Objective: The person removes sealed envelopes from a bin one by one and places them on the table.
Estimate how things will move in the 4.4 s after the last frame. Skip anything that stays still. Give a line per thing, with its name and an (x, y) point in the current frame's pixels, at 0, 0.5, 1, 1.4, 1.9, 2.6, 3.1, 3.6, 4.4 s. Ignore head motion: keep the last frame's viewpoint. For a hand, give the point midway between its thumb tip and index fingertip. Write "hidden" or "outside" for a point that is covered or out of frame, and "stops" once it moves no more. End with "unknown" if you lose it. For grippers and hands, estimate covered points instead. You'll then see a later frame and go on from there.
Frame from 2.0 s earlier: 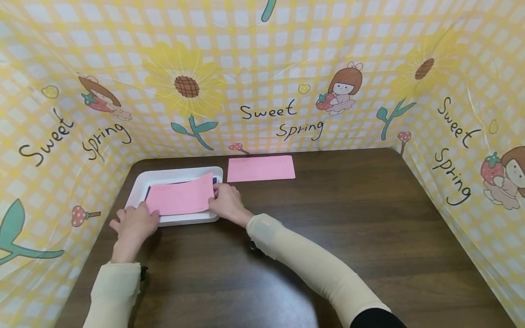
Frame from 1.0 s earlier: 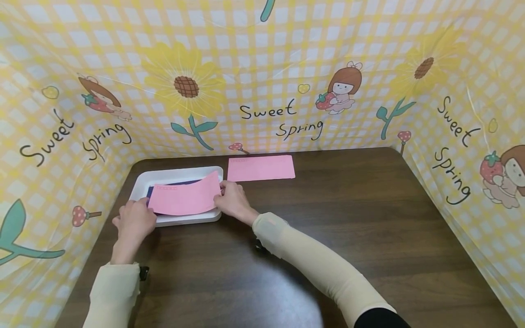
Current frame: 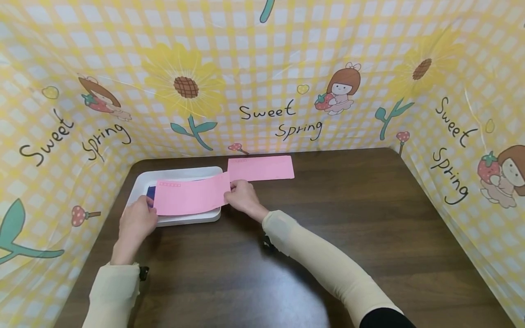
pink envelope: (192, 197) (195, 195) (201, 195) (205, 194) (209, 194) (215, 193) (221, 190) (227, 187) (243, 184)
left hand: (146, 207) (146, 208) (153, 205) (156, 207) (138, 207) (135, 215) (137, 219) stops
right hand: (219, 193) (225, 194) (229, 192) (232, 194) (235, 194) (242, 194) (247, 192) (253, 191) (269, 190)

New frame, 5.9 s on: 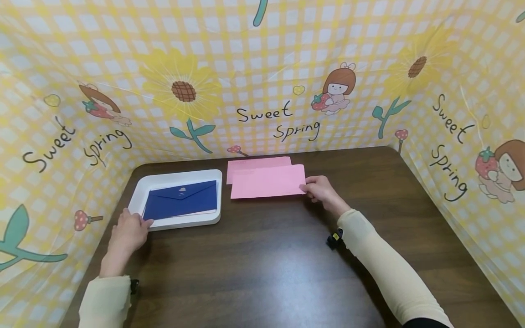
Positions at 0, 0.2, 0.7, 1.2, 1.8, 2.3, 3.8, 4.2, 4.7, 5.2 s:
pink envelope: (268, 182) (272, 182) (280, 181) (290, 180) (299, 177) (308, 176) (327, 176) stops
right hand: (291, 187) (295, 187) (303, 187) (313, 186) (321, 184) (330, 183) (349, 181) (350, 181) (351, 176) (327, 184)

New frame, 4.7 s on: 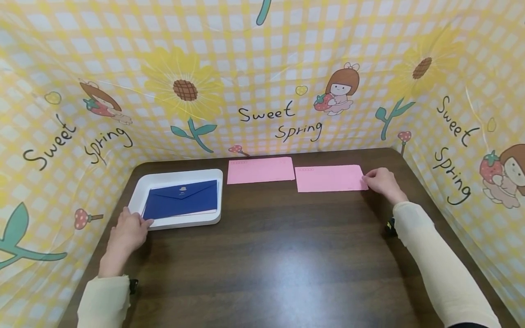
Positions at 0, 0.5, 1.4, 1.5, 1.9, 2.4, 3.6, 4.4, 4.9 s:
pink envelope: (331, 179) (330, 178) (330, 176) (329, 176) (329, 174) (328, 170) stops
right hand: (353, 177) (329, 185) (322, 191) (321, 190) (322, 188) (321, 183) (320, 179) (320, 177) (309, 182)

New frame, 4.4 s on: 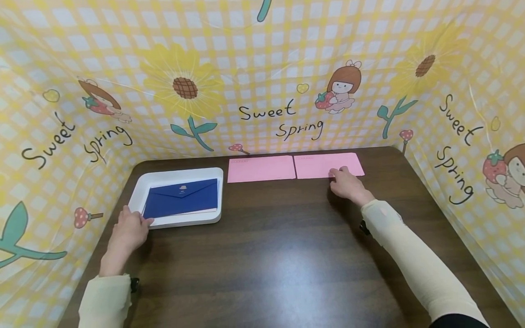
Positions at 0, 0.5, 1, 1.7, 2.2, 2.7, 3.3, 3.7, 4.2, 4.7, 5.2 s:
left hand: (139, 223) (140, 222) (140, 222) (137, 220) (138, 213) (144, 207) (154, 210) stops
right hand: (321, 176) (310, 181) (290, 183) (276, 185) (272, 185) (261, 188) (235, 193) (219, 192) (205, 198) (201, 199) (201, 201)

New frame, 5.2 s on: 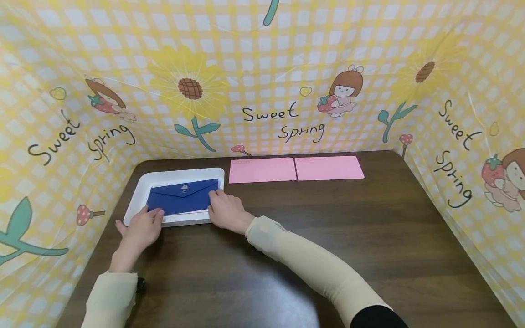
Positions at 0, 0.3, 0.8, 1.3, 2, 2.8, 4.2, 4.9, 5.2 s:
left hand: (155, 209) (151, 208) (147, 210) (150, 211) (151, 212) (151, 210) (148, 209) (137, 207) (132, 206)

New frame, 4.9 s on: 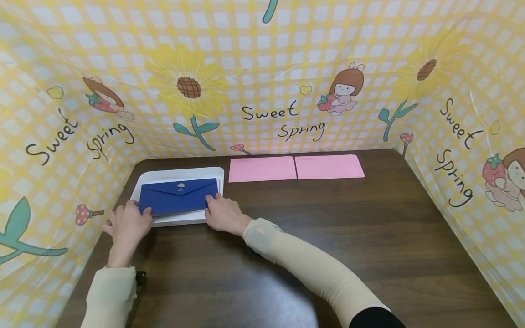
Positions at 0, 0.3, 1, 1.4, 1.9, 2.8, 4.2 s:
navy blue envelope: (178, 197) (178, 197) (174, 197) (173, 197) (176, 194) (185, 193) (199, 192)
left hand: (136, 207) (132, 206) (124, 207) (123, 207) (126, 207) (139, 206) (138, 213)
right hand: (199, 203) (200, 202) (200, 198) (202, 192) (208, 185) (214, 188) (227, 188)

